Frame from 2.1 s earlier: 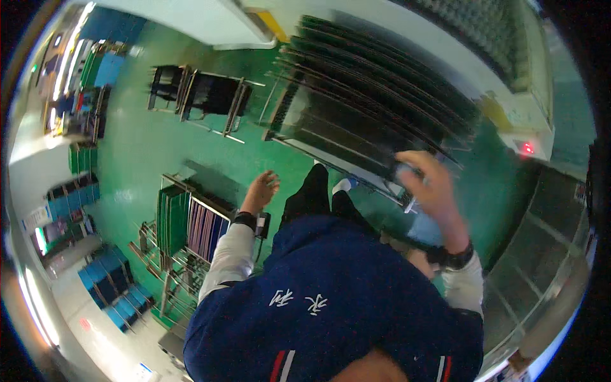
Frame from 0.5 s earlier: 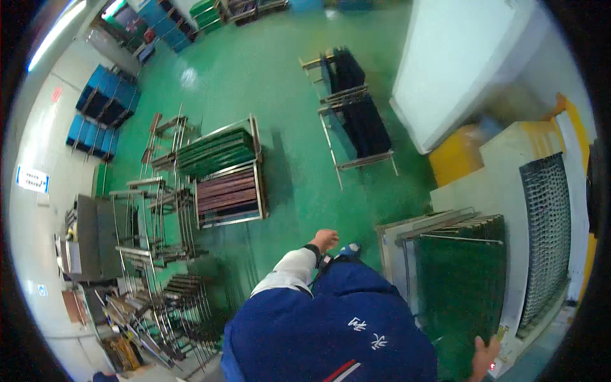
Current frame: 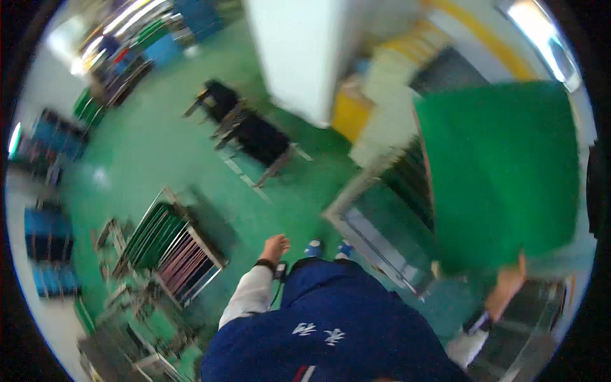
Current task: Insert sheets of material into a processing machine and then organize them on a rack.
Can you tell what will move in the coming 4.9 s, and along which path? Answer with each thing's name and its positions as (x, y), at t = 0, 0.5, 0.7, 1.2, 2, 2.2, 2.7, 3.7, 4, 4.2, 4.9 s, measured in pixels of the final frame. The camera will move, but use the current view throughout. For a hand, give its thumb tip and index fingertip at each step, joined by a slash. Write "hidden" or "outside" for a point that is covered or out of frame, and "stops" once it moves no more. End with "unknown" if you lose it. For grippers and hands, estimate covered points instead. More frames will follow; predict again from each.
green circuit board panel: (498, 177) (498, 156) (503, 139) (503, 119) (502, 106) (501, 105) (508, 118) stops
green circuit board panel: hidden hidden hidden hidden hidden hidden hidden (397, 218) (404, 218) (408, 227) (479, 165)
left hand: (284, 239)/(285, 237) (269, 261)/(267, 251) (271, 263)/(269, 256) (256, 265)/(262, 261) (267, 276)/(267, 273) (267, 279)/(268, 275) (276, 266)/(273, 262) (263, 269)/(263, 263) (258, 255)/(262, 253) (259, 252)/(262, 250) (270, 244)/(272, 243)
right hand: (508, 260)/(515, 250) (495, 188)/(493, 185) (489, 160)/(488, 158) (474, 130)/(472, 129) (471, 117)/(477, 112) (471, 116)/(476, 109) (473, 126)/(471, 123) (415, 226)/(418, 217) (414, 236)/(417, 231) (428, 234)/(432, 229) (515, 222)/(514, 214)

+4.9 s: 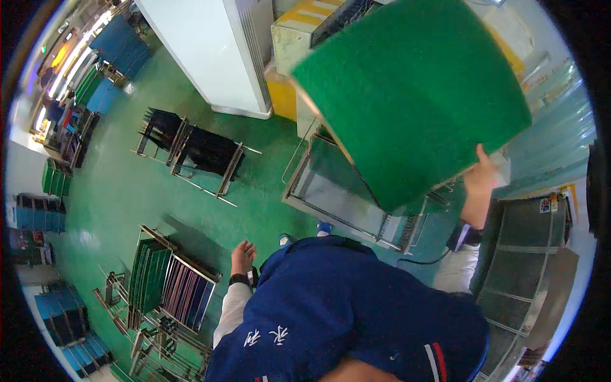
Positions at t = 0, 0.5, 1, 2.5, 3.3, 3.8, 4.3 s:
green circuit board panel: (412, 100) (409, 81) (403, 71) (406, 59) stops
green circuit board panel: hidden (368, 170) (368, 170) (355, 177) (366, 180) (364, 174) (367, 173)
left hand: (242, 243)/(246, 241) (250, 249)/(248, 243) (246, 249)/(248, 247) (253, 248)/(251, 241) (242, 257)/(245, 256) (236, 265)/(238, 264) (223, 258)/(224, 257)
right hand: (479, 149)/(476, 141) (429, 120)/(426, 121) (417, 106)/(411, 111) (378, 166)/(377, 164) (381, 177)/(386, 168) (384, 172)/(387, 161) (383, 170)/(386, 161)

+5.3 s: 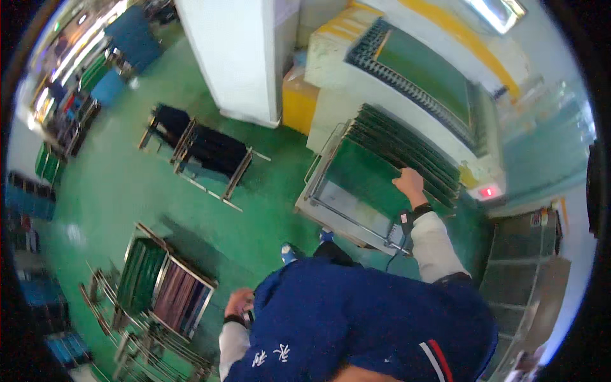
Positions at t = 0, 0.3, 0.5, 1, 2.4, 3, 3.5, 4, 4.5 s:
green circuit board panel: (368, 177) (377, 182) (379, 182) (383, 182) (380, 184) (410, 170) (433, 121) (436, 117) (431, 110)
left hand: (248, 295)/(249, 293) (252, 295)/(253, 294) (252, 293)/(254, 290) (251, 294)/(253, 290) (284, 290)/(284, 286) (285, 291)/(285, 286) (289, 285)/(287, 281) (267, 276)/(267, 272) (247, 275)/(249, 272)
right hand: (396, 182)/(401, 175) (397, 184)/(402, 176) (397, 184)/(401, 178) (398, 183)/(399, 181) (391, 184)/(395, 181) (444, 174)/(447, 165) (466, 165)/(463, 155) (442, 150)/(441, 151) (425, 144)/(421, 146)

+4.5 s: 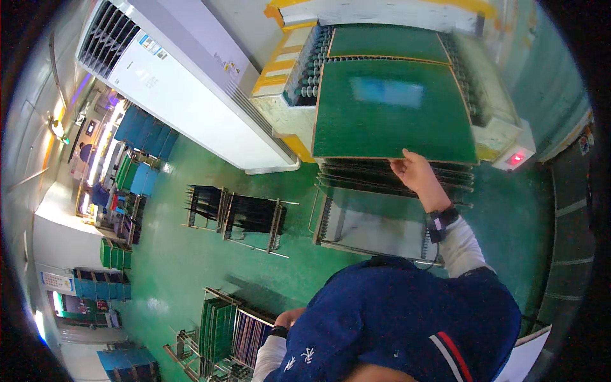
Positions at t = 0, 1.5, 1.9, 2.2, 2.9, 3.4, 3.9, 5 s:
green circuit board panel: (391, 109) (392, 93) (391, 91) (390, 90) (389, 88) (367, 92) stops
left hand: (292, 317)/(294, 313) (297, 316)/(298, 314) (300, 319)/(301, 316) (303, 321)/(303, 317) (308, 324)/(308, 318) (310, 330)/(313, 325) (310, 333)/(314, 326) (310, 339)/(314, 335)
right hand: (405, 149)/(402, 153) (403, 133)/(400, 138) (403, 129)/(400, 135) (402, 127)/(399, 132) (402, 120)/(399, 126) (389, 138)/(383, 146) (378, 191)/(380, 184) (389, 200)/(394, 190)

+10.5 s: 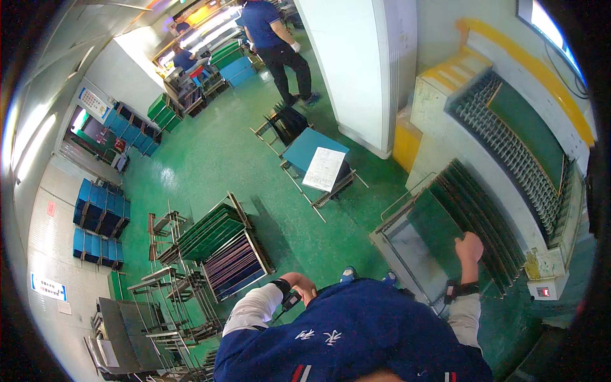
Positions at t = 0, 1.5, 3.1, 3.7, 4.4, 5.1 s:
green circuit board panel: (439, 229) (440, 229) (505, 188) (515, 171) (513, 163) (519, 158)
left hand: (312, 306)/(314, 305) (312, 305)/(314, 303) (314, 300)/(317, 303) (319, 300)/(318, 293) stops
right hand: (459, 240)/(467, 236) (459, 240)/(467, 235) (530, 249)/(532, 245) (526, 214)/(525, 213) (506, 196)/(500, 198) (512, 190)/(508, 191)

